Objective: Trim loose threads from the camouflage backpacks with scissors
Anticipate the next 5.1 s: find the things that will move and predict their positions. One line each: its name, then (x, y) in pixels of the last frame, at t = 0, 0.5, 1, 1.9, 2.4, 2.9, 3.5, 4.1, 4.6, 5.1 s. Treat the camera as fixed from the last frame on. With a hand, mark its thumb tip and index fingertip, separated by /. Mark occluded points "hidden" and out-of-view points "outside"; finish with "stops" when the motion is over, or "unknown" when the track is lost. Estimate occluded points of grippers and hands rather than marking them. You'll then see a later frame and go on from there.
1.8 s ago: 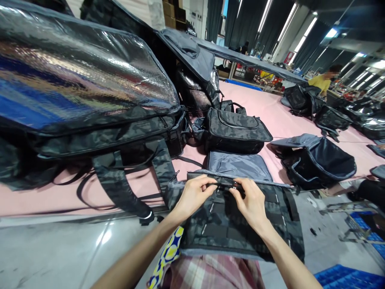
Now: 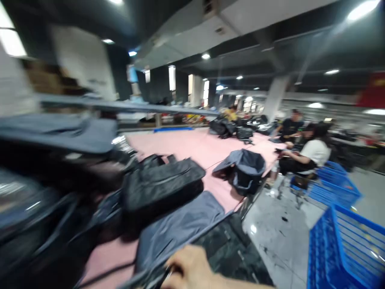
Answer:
small black thread snips: (167, 273) (182, 254) (194, 239) (179, 252) (185, 247) (189, 246) (186, 251) (183, 251) (190, 230) (182, 250)
camouflage backpack with webbing: (217, 261) (208, 271) (198, 281) outside outside outside outside outside outside (214, 287)

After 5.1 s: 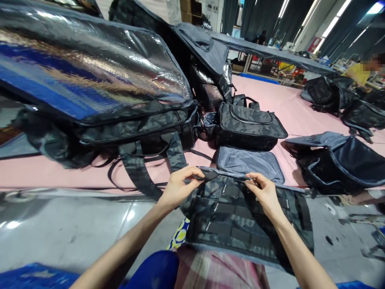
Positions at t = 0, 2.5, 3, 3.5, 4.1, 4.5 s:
small black thread snips: (250, 181) hidden hidden (227, 188) stops
camouflage backpack with webbing: (247, 215) (273, 195) (273, 195) (245, 211) (248, 210) (248, 210)

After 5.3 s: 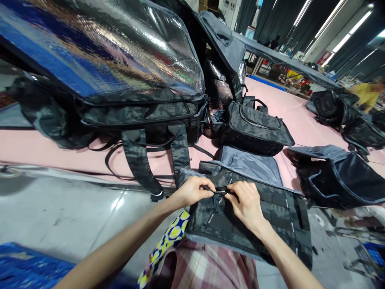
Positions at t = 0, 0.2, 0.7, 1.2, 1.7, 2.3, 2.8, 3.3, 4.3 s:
small black thread snips: (227, 191) (226, 191) (226, 190) (230, 195) (238, 189) (226, 194) (236, 185) (242, 182) (312, 249)
camouflage backpack with webbing: (247, 214) (247, 214) (248, 214) (248, 215) (249, 217) (247, 214) (245, 217) (241, 218) (206, 202)
left hand: (211, 195)/(213, 194) (211, 195)/(212, 194) (212, 196)/(214, 194) (213, 195)/(215, 194) (217, 194)/(218, 194) (216, 187)/(216, 190) (220, 188)/(222, 184) (211, 194)/(217, 196) (295, 226)/(298, 224)
right hand: (228, 194)/(229, 191) (228, 193)/(228, 192) (226, 194)/(228, 191) (225, 197)/(226, 194) (235, 191)/(234, 187) (226, 194)/(225, 192) (235, 188)/(233, 186) (241, 186)/(240, 184) (306, 242)/(305, 232)

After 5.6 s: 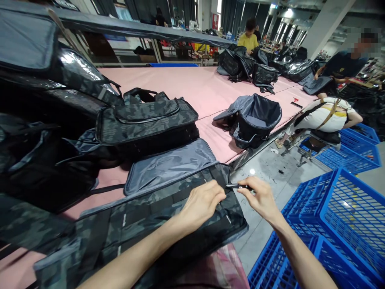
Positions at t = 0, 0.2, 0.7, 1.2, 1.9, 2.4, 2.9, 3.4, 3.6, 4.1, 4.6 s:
small black thread snips: (237, 186) (233, 195) (235, 178) (242, 169) (237, 178) (235, 178) (234, 179) (235, 180) (235, 180) (237, 182) (241, 181)
left hand: (221, 192)/(220, 203) (211, 192)/(210, 202) (211, 201)/(212, 200) (222, 181)/(226, 177) (218, 180)/(223, 178) stops
right hand: (238, 189)/(238, 186) (232, 192)/(230, 183) (227, 179)/(227, 183) (229, 171)/(231, 177) (234, 180)/(234, 176) (233, 181)/(233, 177) (232, 181)/(233, 177) (233, 182)/(234, 178) (233, 182)/(234, 178) (231, 182)/(231, 179) (237, 183)/(238, 179)

